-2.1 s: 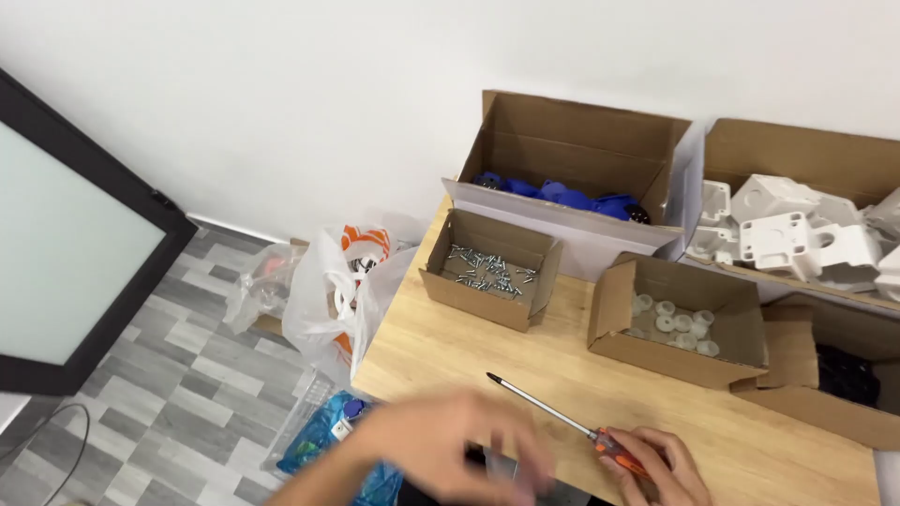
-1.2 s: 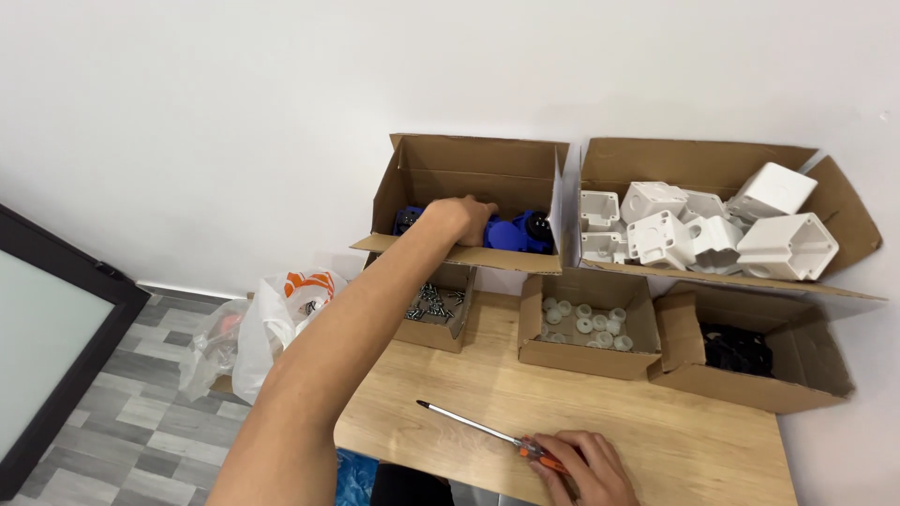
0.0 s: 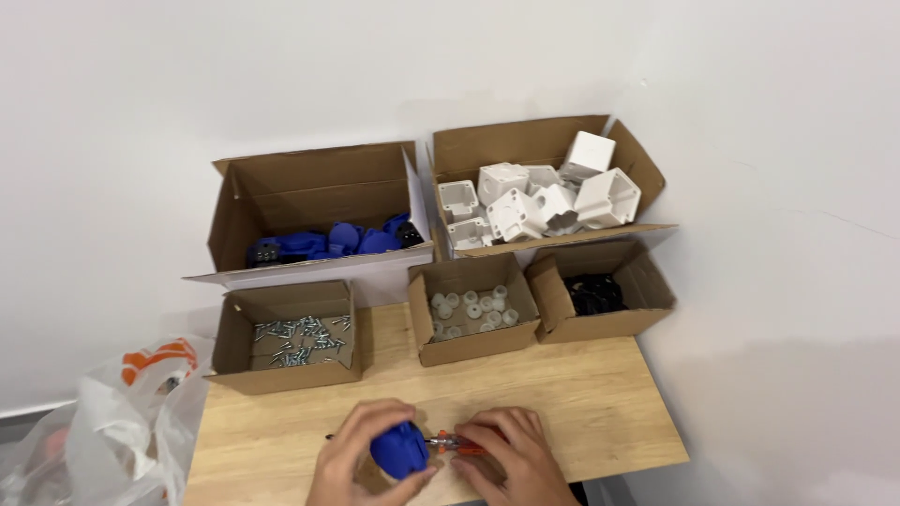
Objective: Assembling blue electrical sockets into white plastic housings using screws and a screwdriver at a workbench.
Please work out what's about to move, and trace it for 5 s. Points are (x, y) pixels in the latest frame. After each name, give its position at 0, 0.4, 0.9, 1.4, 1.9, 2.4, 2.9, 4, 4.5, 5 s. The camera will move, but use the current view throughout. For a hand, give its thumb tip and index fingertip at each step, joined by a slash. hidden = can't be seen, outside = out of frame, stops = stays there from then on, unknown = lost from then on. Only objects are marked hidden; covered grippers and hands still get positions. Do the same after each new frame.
blue electrical socket: (399, 448) (405, 474) (415, 479) (417, 478) (421, 476) (429, 474) (427, 469) (434, 459) (432, 461) (435, 454)
black gasket: hidden hidden hidden hidden (617, 275) (523, 388) (448, 470) (435, 467) (432, 468) (436, 460)
left hand: (439, 474)/(413, 412) (417, 496)/(409, 440) (441, 494)/(415, 459) (436, 487)/(400, 496) (440, 489)/(400, 494) outside/(407, 492) outside/(408, 455) (457, 495)/(417, 435) (412, 490)/(412, 476) (423, 472)/(420, 463)
right hand: (454, 463)/(456, 430) (569, 294)/(572, 275) (592, 294)/(582, 267) (606, 288)/(594, 276) (611, 264)/(618, 263) (549, 393)/(550, 376) (475, 471)/(477, 452) (456, 500)/(450, 477) (460, 496)/(452, 484) (460, 479)/(455, 465)

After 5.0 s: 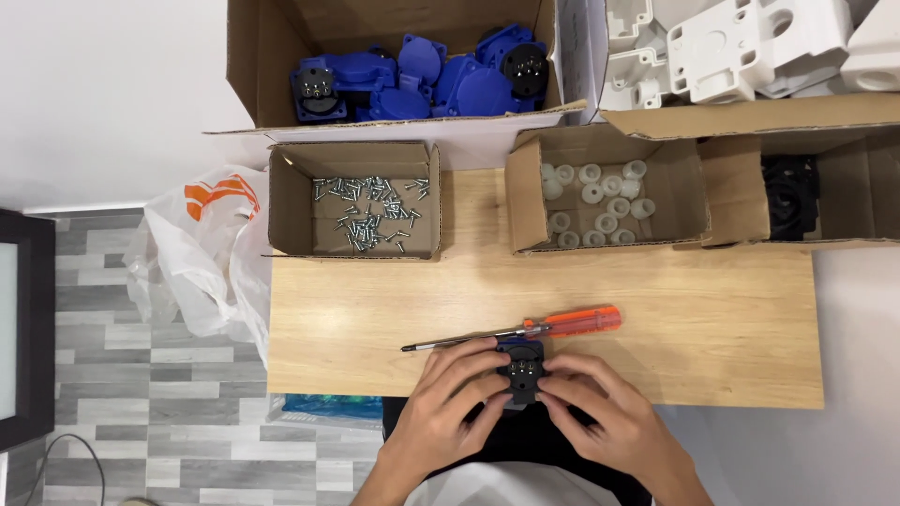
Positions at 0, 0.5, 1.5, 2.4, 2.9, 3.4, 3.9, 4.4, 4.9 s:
blue electrical socket: (522, 371) (517, 373) (514, 375) (530, 382) (530, 374) (546, 370) (534, 366) (526, 370) (512, 369)
black gasket: (523, 378) (518, 378) (514, 380) (530, 389) (530, 377) (549, 372) (535, 371) (529, 372) (517, 371)
left hand: (508, 392)/(506, 383) (490, 390)/(502, 397) (513, 409)/(495, 406) (514, 382)/(514, 375) (515, 364)/(505, 366) (541, 401)/(535, 341) (522, 393)/(523, 345) (523, 400)/(524, 329) (520, 414)/(508, 332)
right hand: (546, 398)/(542, 384) (548, 401)/(538, 393) (540, 403)/(537, 393) (552, 376)/(546, 366) (555, 369)/(551, 362) (571, 362)/(575, 345) (563, 382)/(561, 356) (554, 387)/(554, 353) outside

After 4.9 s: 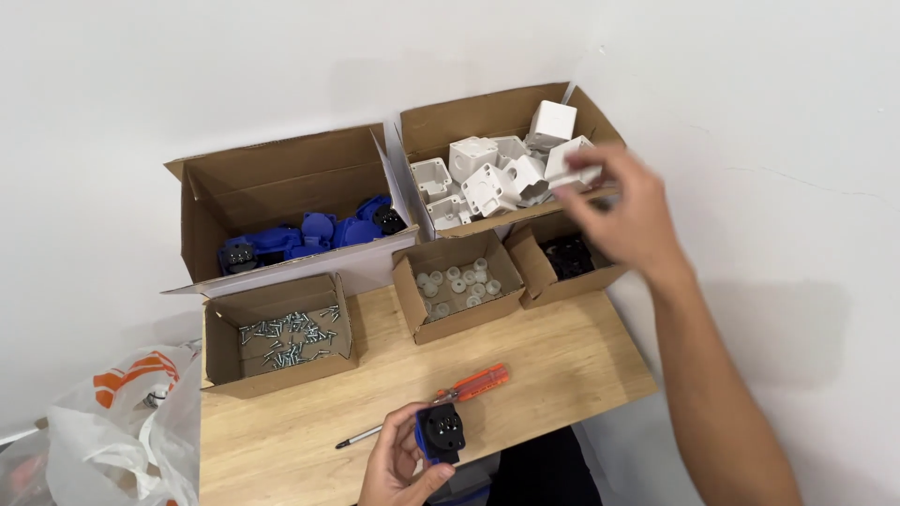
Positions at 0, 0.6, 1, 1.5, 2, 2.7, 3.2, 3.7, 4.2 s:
blue electrical socket: (439, 433) (427, 430) (386, 437) (393, 449) (431, 445) (446, 448) stops
black gasket: (443, 433) (431, 430) (390, 436) (396, 448) hidden hidden hidden hidden hidden
white plastic housing: (571, 163) (574, 162) (537, 354) (457, 446) (453, 441) (450, 451) stops
left hand: (453, 467)/(428, 405) (431, 459)/(416, 405) (392, 475)/(370, 413) (408, 484)/(375, 419) (458, 477)/(419, 411) (465, 477)/(440, 409) (463, 471)/(440, 405) (459, 463)/(443, 405) (454, 463)/(442, 414)
right hand: (557, 189)/(563, 162) (569, 195)/(571, 137) (550, 397)/(560, 310) (463, 483)/(450, 411) (453, 480)/(444, 408) (462, 476)/(447, 407) stops

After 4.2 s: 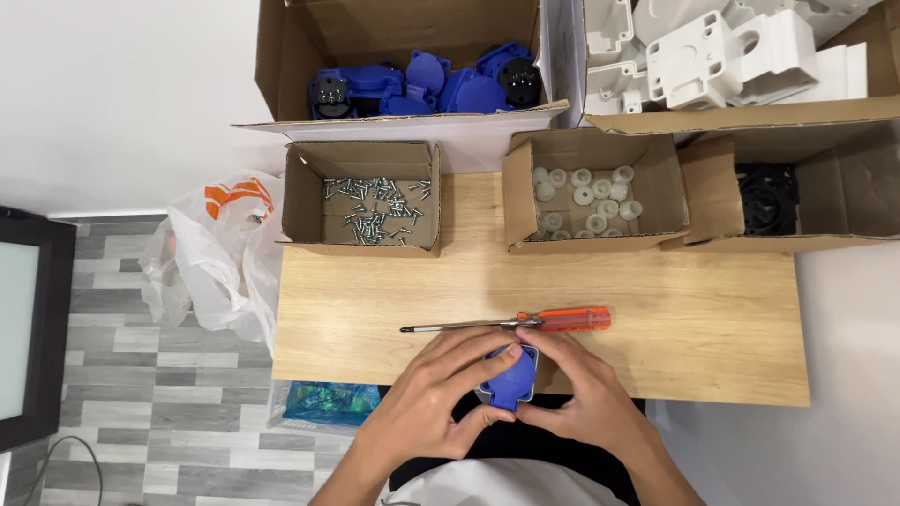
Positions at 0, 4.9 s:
right hand: (518, 407)/(520, 330) (634, 349)/(643, 330)

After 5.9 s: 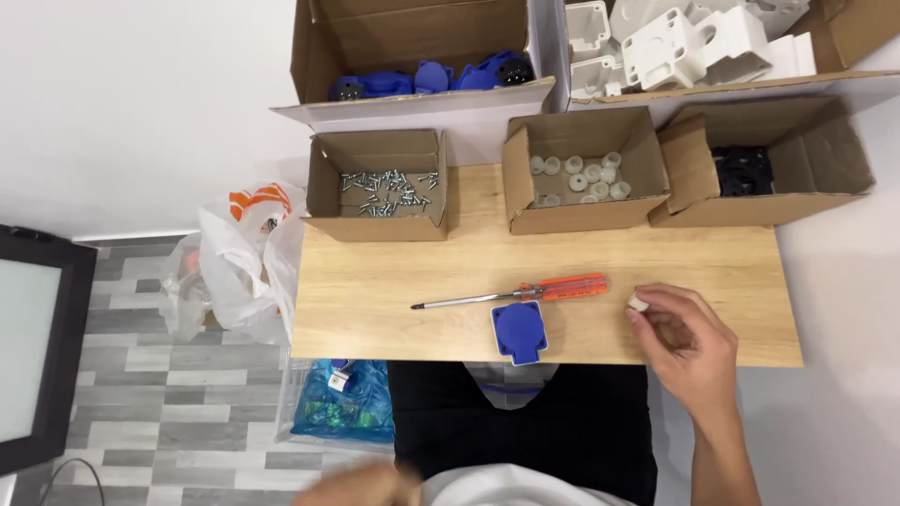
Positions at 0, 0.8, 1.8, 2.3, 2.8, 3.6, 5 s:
translucent white grommet: (637, 302) (571, 361) (554, 359) hidden hidden hidden hidden
left hand: outside (540, 367)/(536, 322) (544, 371)/(533, 329) stops
right hand: (633, 315)/(638, 298) (569, 374)/(575, 358) (553, 365)/(558, 359) (561, 367)/(565, 344) (557, 359)/(558, 349) (556, 353)/(561, 350) (557, 360)/(559, 344)

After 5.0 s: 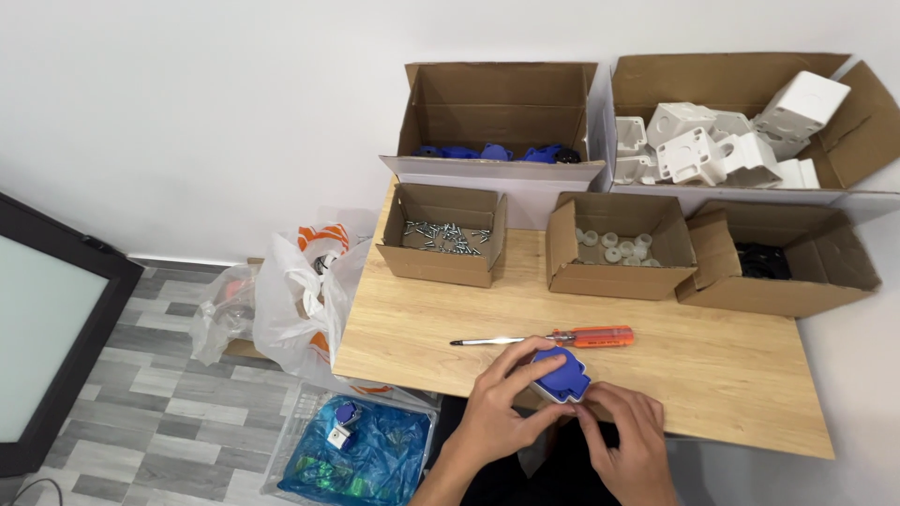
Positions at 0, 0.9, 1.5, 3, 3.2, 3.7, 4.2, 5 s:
orange-handled screwdriver: (546, 337) (549, 341) (544, 322) (631, 343) (633, 344) (633, 345) (632, 345) (645, 359)
left hand: (573, 405)/(563, 358) (502, 345)/(498, 320) (483, 324)/(483, 325) (463, 248)/(475, 256) (461, 245)/(479, 251) (467, 255)/(481, 250) (465, 232)/(482, 237) (478, 297)/(486, 280)
right hand: (581, 409)/(584, 393) (603, 385)/(609, 374) (610, 391)/(619, 371) (656, 381)/(649, 363) (656, 380)/(650, 362) (657, 382)/(652, 364) (654, 383)/(649, 364) (665, 397)/(663, 376)

